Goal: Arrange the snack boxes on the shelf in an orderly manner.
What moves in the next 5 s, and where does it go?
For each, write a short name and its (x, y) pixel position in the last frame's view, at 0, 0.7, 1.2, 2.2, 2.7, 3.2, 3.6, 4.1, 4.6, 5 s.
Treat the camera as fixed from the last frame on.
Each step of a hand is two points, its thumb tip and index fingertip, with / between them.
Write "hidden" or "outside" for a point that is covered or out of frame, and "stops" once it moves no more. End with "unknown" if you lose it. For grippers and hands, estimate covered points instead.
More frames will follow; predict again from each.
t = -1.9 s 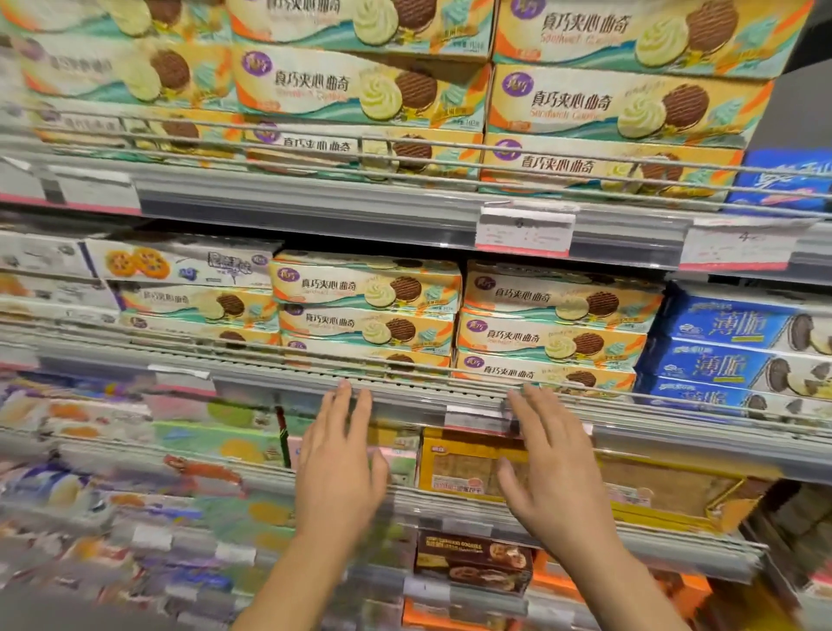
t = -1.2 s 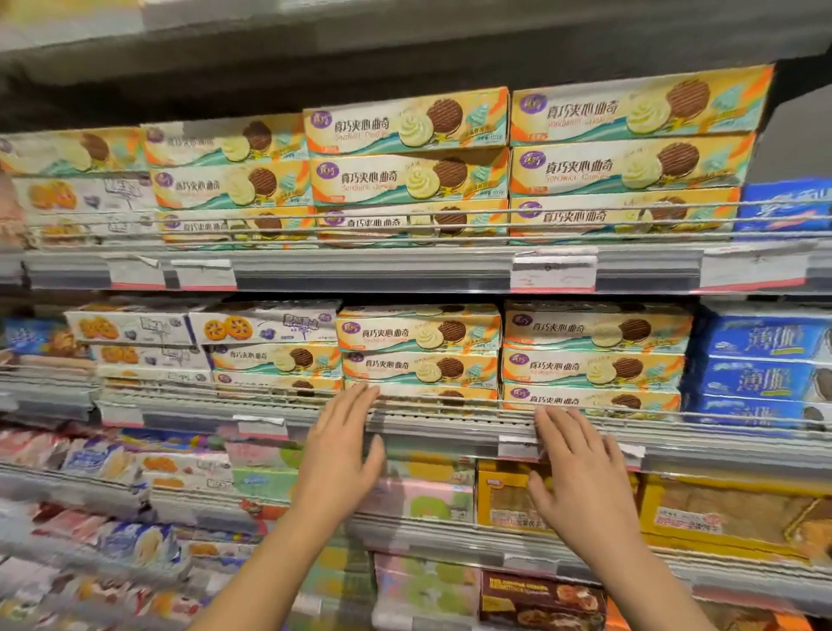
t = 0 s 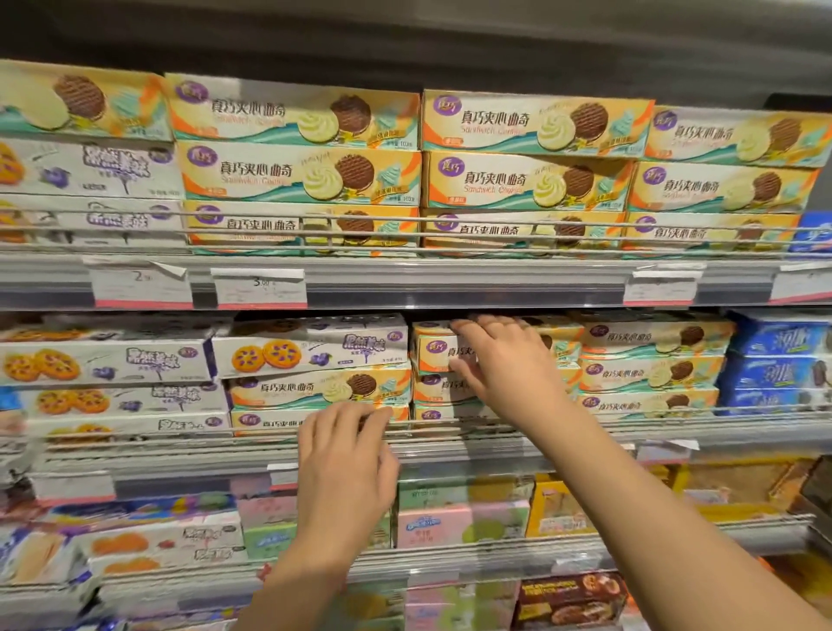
white blueberry cookie box: (312, 349) (315, 348) (314, 350) (319, 358) (223, 207) (140, 18) outside outside (73, 104) (70, 107)
yellow sandwich cookie box: (65, 100) (65, 100) (65, 100) (65, 100) (65, 100) (9, 97) outside (43, 325) (56, 289) (57, 278)
left hand: (381, 445)/(387, 412) (346, 368)/(334, 333) (335, 385)/(335, 331) (295, 389)/(337, 337) outside outside outside outside outside outside
right hand: (451, 360)/(458, 325) (445, 356)/(457, 325) (459, 367)/(456, 329) (391, 384)/(410, 308) (297, 251)/(332, 176) (222, 57)/outside (56, 8)/outside (10, 26)/outside (113, 116)/(139, 77) (54, 103)/(60, 52)

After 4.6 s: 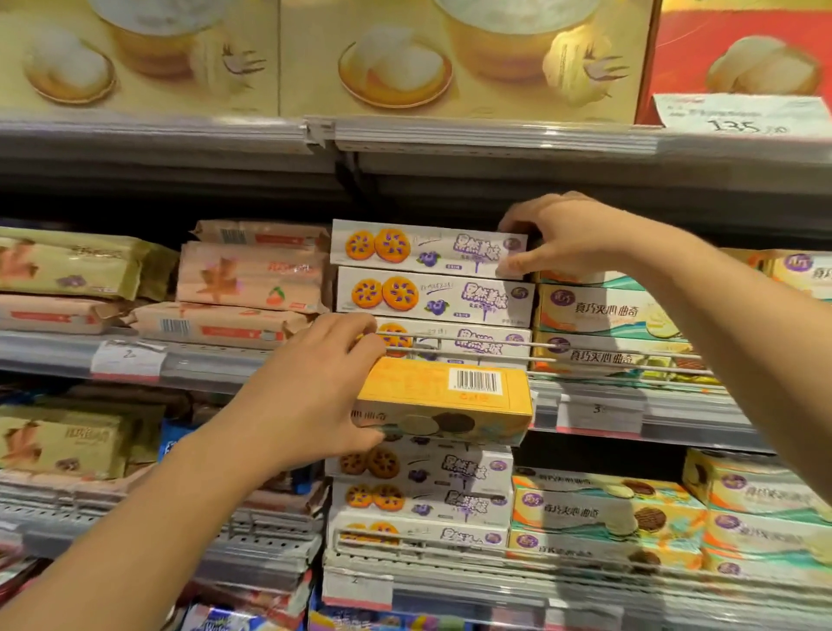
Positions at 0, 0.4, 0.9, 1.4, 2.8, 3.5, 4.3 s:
yellow sandwich cookie box: (429, 401) (433, 392) (434, 393) (431, 385) (646, 500) (621, 481) (604, 472)
left hand: (379, 442)/(376, 361) (387, 437)/(376, 359) (387, 438)/(378, 361) (401, 443)/(373, 361) (587, 544)/(534, 478) (580, 527)/(528, 468) (674, 529)/(647, 469)
right hand: (496, 266)/(498, 233) (460, 257)/(453, 218) (487, 258)/(460, 218) (526, 279)/(514, 253) (761, 559)/(782, 510) (722, 531)/(735, 482) (771, 497)/(779, 463)

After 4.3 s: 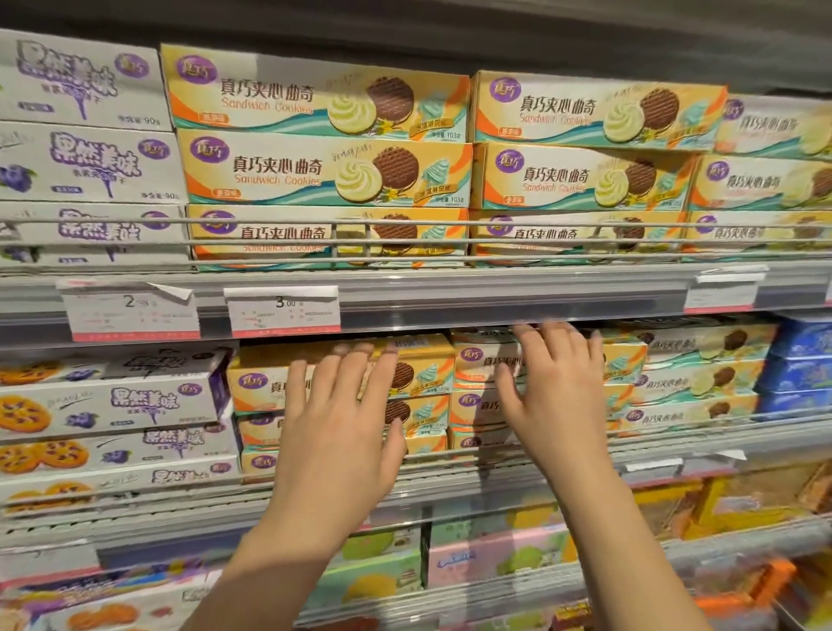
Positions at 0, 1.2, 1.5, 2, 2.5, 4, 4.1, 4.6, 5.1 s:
pink Oreo box: (364, 544) (364, 544) (364, 544) (364, 544) (364, 544) (364, 544) (364, 544) (353, 551) (359, 588)
left hand: (393, 421)/(382, 362) (384, 432)/(380, 370) (391, 426)/(381, 367) (401, 416)/(376, 365) (404, 416)/(380, 366) (243, 596)/(227, 553) (247, 596)/(232, 551) (255, 606)/(246, 558) outside/(254, 601)
right hand: (505, 370)/(519, 335) (526, 415)/(518, 397) (670, 366)/(684, 339) (642, 363)/(671, 357) (649, 380)/(663, 338) (397, 587)/(403, 530) (396, 580)/(400, 529) (415, 570)/(417, 526) (425, 585)/(427, 556)

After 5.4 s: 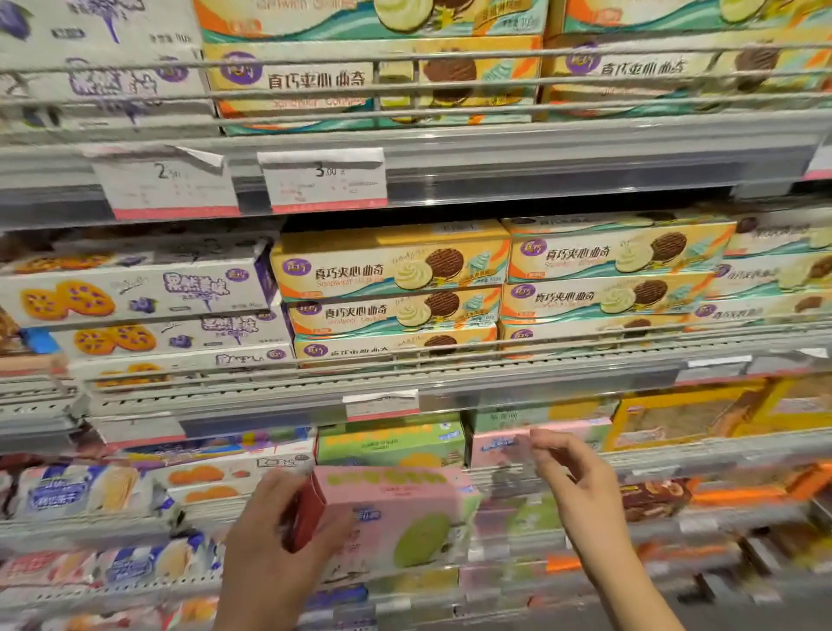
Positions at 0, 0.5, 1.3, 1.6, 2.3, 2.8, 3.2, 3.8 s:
pink Oreo box: (387, 523) (386, 491) (356, 485) (349, 483) (348, 479) (345, 499) (384, 508) (594, 506)
green Oreo box: (539, 415) (539, 415) (529, 415) (528, 412) (459, 425) (396, 430) (385, 430) (385, 430)
left hand: (367, 514)/(338, 487) (368, 487)/(347, 463) (340, 481)/(323, 438) (335, 479)/(314, 455) (338, 479)/(317, 460) (344, 487)/(316, 475) (361, 496)/(345, 475) (482, 493)/(473, 448)
right hand: (535, 456)/(527, 446) (577, 431)/(600, 395) (589, 415)/(617, 385) (584, 414)/(600, 393) (524, 435)/(535, 408) (466, 451)/(476, 409) (499, 498)/(500, 457) (666, 552)/(675, 513)

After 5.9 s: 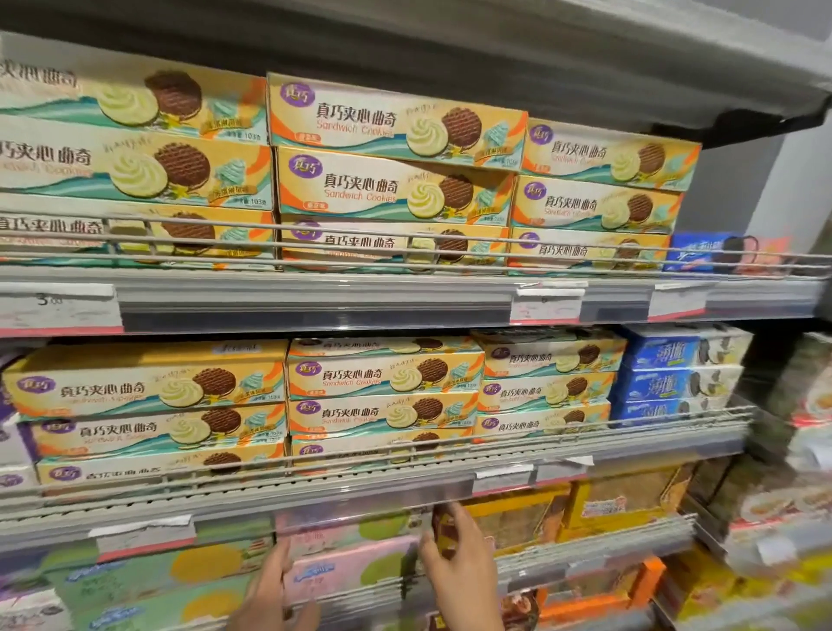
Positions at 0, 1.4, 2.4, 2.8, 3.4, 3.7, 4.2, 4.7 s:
pink Oreo box: (351, 531) (379, 524) stops
left hand: (302, 578)/(291, 542) outside outside outside outside outside outside outside
right hand: (425, 534)/(436, 502) (185, 586)/(216, 500) outside outside outside/(7, 534) outside outside outside

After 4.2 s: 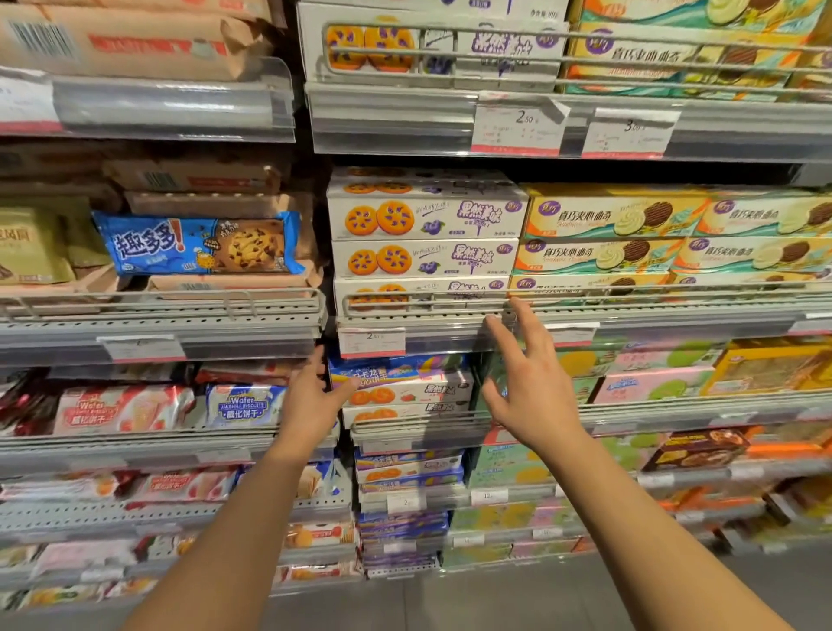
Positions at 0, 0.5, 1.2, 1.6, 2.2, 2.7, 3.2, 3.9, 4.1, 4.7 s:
blue macaron cookie box: (393, 370) (395, 401) (491, 525) (551, 581) outside outside (583, 608) (562, 580) (561, 578) (607, 595)
blue macaron cookie box: (406, 459) (406, 459) (406, 459) (406, 459) (403, 466) (405, 504) (494, 501) (536, 524) (536, 523) (587, 526)
white strawberry cookie box: (408, 471) (408, 471) (408, 471) (408, 471) (405, 477) (424, 544) (488, 527) (492, 520) (494, 518) (398, 437)
left hand: (358, 376)/(321, 344) (339, 442)/(326, 431) (402, 537)/(382, 519) (375, 490)/(349, 462) (377, 480)/(361, 465) (373, 572)/(368, 555) (439, 519)/(443, 481) (521, 541)/(513, 491) (509, 532)/(501, 481) (350, 460)/(340, 427)
right hand: (485, 378)/(494, 318) (479, 384)/(497, 330) (530, 511)/(537, 474) (555, 544)/(569, 510) (535, 586)/(559, 552) (522, 581)/(548, 558) (583, 575)/(599, 500) (546, 582)/(552, 518) (548, 579)/(550, 511) (608, 546)/(616, 495)

